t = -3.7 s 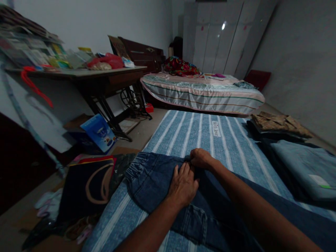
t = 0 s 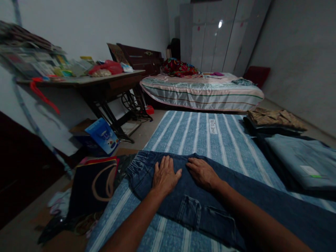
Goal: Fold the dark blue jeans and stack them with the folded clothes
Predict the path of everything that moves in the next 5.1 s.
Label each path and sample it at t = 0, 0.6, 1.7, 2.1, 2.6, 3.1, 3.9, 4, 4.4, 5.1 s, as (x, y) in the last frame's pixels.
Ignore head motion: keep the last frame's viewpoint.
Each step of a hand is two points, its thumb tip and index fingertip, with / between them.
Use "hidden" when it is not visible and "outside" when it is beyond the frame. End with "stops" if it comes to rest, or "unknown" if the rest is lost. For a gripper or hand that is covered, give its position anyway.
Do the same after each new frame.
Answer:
left hand: (179, 169)/(172, 159) (180, 169)/(169, 158) (174, 171)/(169, 159) (175, 172)/(171, 160) (175, 172)/(170, 160) (175, 174)/(170, 162) (176, 179)/(169, 164) (175, 179)/(169, 164) (174, 183)/(169, 168) (171, 185)/(167, 173)

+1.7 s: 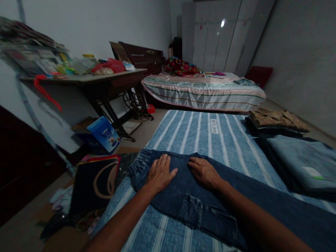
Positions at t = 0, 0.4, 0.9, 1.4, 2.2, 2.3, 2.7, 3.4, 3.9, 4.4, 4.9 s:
left hand: (175, 169)/(170, 157) (176, 171)/(172, 158) (176, 171)/(171, 159) (176, 173)/(172, 161) (177, 177)/(170, 163) (176, 177)/(170, 163) (176, 181)/(170, 166) (172, 184)/(169, 172) stops
right hand: (192, 170)/(187, 165) (192, 170)/(187, 164) (192, 169)/(187, 164) (192, 170)/(187, 165) (192, 170)/(188, 165) (192, 170)/(187, 165) (192, 170)/(188, 165) (193, 170)/(188, 165) (192, 170)/(188, 165) (192, 171)/(188, 166) (177, 157)/(178, 159)

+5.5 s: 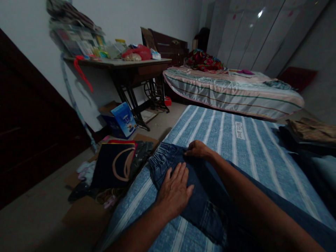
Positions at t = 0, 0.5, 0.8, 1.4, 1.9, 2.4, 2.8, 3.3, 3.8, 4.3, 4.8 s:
dark blue cargo jeans: (235, 204) (235, 203) (236, 203) (237, 205) (237, 204) (239, 206) (238, 207) (241, 211) (239, 209) (240, 209) (239, 206)
left hand: (193, 185)/(190, 170) (193, 185)/(189, 170) (193, 186)/(187, 169) (193, 185)/(187, 169) (192, 185)/(185, 169) (191, 185)/(184, 167) (191, 185)/(184, 167) (190, 182)/(184, 166) (195, 170)/(195, 158) (200, 168)/(199, 157) (204, 170)/(205, 159)
right hand: (186, 153)/(189, 153) (184, 149)/(190, 150) (183, 149)/(190, 150) (185, 154)/(186, 153) (184, 167)/(180, 158) (185, 178)/(184, 159) (188, 179)/(186, 161) (194, 183)/(191, 165) (198, 185)/(196, 165) (202, 183)/(200, 164) (209, 183)/(207, 163)

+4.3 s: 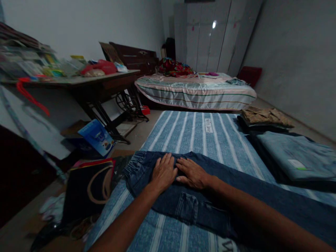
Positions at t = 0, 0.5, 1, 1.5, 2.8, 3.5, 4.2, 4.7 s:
left hand: (175, 170)/(174, 160) (179, 170)/(180, 160) (180, 171)/(182, 160) (181, 172)/(185, 161) (183, 166)/(186, 160) (191, 164)/(195, 160) (198, 167)/(203, 159) (198, 167)/(202, 160)
right hand: (176, 182)/(176, 166) (183, 180)/(181, 163) (188, 177)/(186, 163) (193, 177)/(191, 163) (193, 177)/(191, 162) (199, 176)/(196, 161) (205, 179)/(200, 162) (217, 183)/(212, 167)

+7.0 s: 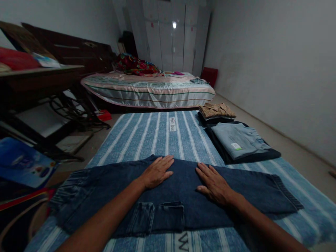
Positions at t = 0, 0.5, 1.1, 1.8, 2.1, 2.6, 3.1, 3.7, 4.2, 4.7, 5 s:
left hand: (172, 173)/(176, 161) (172, 173)/(175, 161) (153, 179)/(156, 170) (147, 181)/(151, 171) (147, 181)/(151, 171) (145, 182)/(147, 171) (143, 184)/(141, 172) (145, 183)/(139, 171) (142, 182)/(129, 172) (132, 181)/(127, 176) (140, 182)/(132, 171)
right hand: (197, 189)/(195, 170) (208, 190)/(208, 171) (211, 194)/(210, 175) (147, 182)/(147, 167) (147, 182)/(148, 168) (146, 184)/(148, 168) stops

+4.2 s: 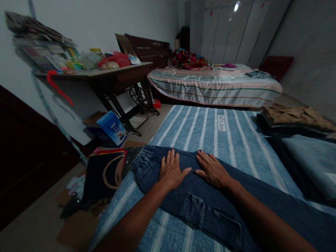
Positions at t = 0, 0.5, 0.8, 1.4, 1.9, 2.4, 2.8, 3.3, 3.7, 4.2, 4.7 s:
dark blue cargo jeans: (220, 195) (219, 195) (219, 195) (219, 195) (220, 195) (220, 195) (221, 196) (221, 195) (222, 196) (220, 193) (213, 181)
left hand: (190, 168)/(179, 154) (182, 164)/(178, 157) (188, 167)/(182, 155) (188, 167)/(177, 153) (195, 172)/(196, 160) (190, 173)/(191, 160) (188, 174)/(189, 160) (183, 173)/(178, 158) (181, 173)/(175, 158) (183, 174)/(177, 159) (192, 163)/(194, 156)

